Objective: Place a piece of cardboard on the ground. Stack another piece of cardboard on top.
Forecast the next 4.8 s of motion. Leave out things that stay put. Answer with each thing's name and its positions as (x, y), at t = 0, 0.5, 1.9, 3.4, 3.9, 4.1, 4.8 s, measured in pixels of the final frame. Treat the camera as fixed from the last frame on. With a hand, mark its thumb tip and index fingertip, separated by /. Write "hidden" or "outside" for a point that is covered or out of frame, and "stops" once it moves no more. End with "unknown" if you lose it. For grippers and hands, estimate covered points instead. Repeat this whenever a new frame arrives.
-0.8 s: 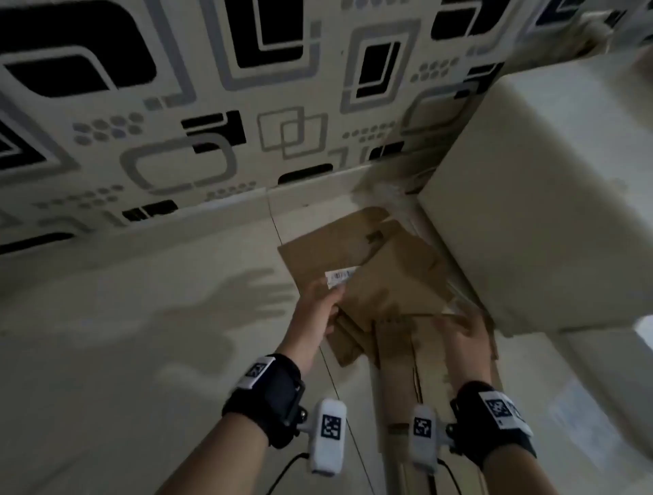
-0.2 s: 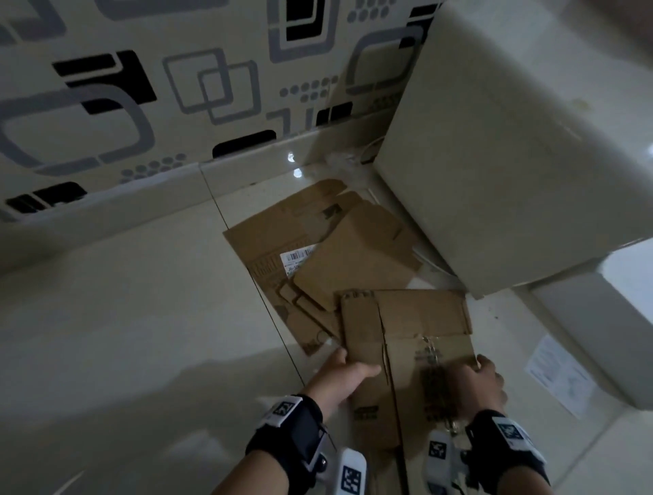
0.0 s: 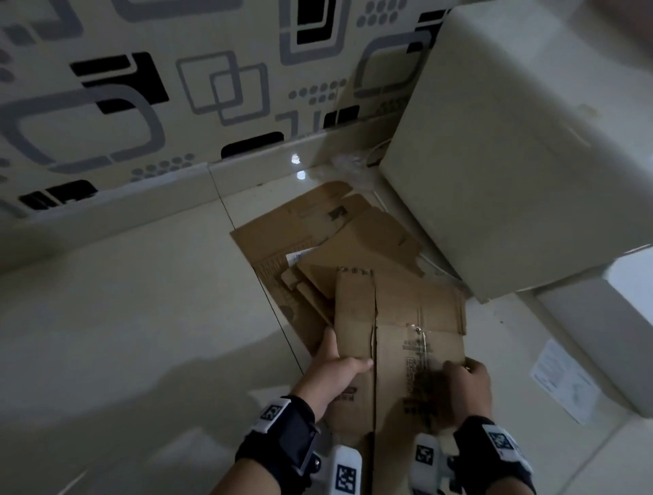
flattened cardboard box with QR code: (400, 373) (221, 324) (40, 328) outside stops
plain flattened cardboard with flaps: (357, 253) (357, 253) (357, 253) (300, 236) (177, 258) (130, 276) (99, 281)
left hand: (371, 357)/(328, 326) (193, 289)/(186, 277) (66, 349)/(37, 321) (261, 252)/(253, 248) (115, 291)/(107, 277) (55, 313)/(48, 301) (28, 315)/outside
right hand: (441, 368)/(450, 365) (315, 305)/(325, 287) (124, 362)/(110, 385) (294, 286)/(305, 266) (238, 264)/(245, 252) (210, 266)/(212, 254) (160, 302)/(166, 280)

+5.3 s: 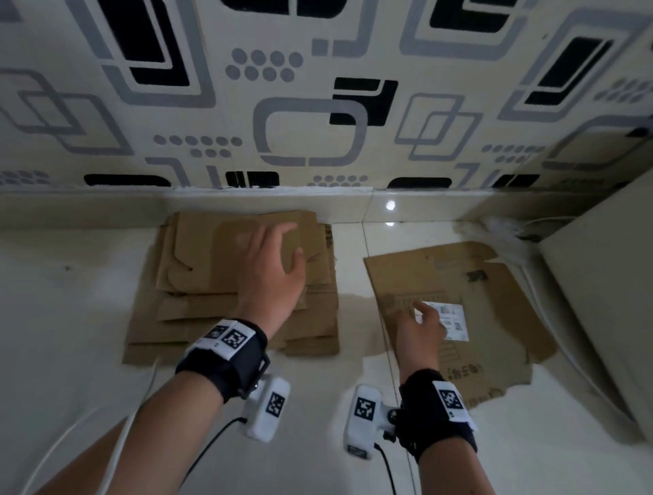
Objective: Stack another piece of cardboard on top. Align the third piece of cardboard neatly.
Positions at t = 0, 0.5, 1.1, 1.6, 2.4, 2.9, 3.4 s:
torn cardboard with white shipping label: (464, 318) (461, 322) (449, 315) (433, 296) (251, 286) (248, 294) (249, 288)
left hand: (299, 248)/(295, 224) (401, 318)/(402, 320) (393, 320)/(393, 303) (356, 273)/(359, 253) (162, 276)/(183, 261) (174, 291)/(164, 277) (169, 271)/(157, 241)
right hand: (399, 315)/(412, 302) (444, 362)/(441, 348) (458, 343)/(461, 334) (519, 347)/(541, 351) (346, 299)/(354, 270) (332, 299)/(342, 273) (345, 286)/(358, 262)

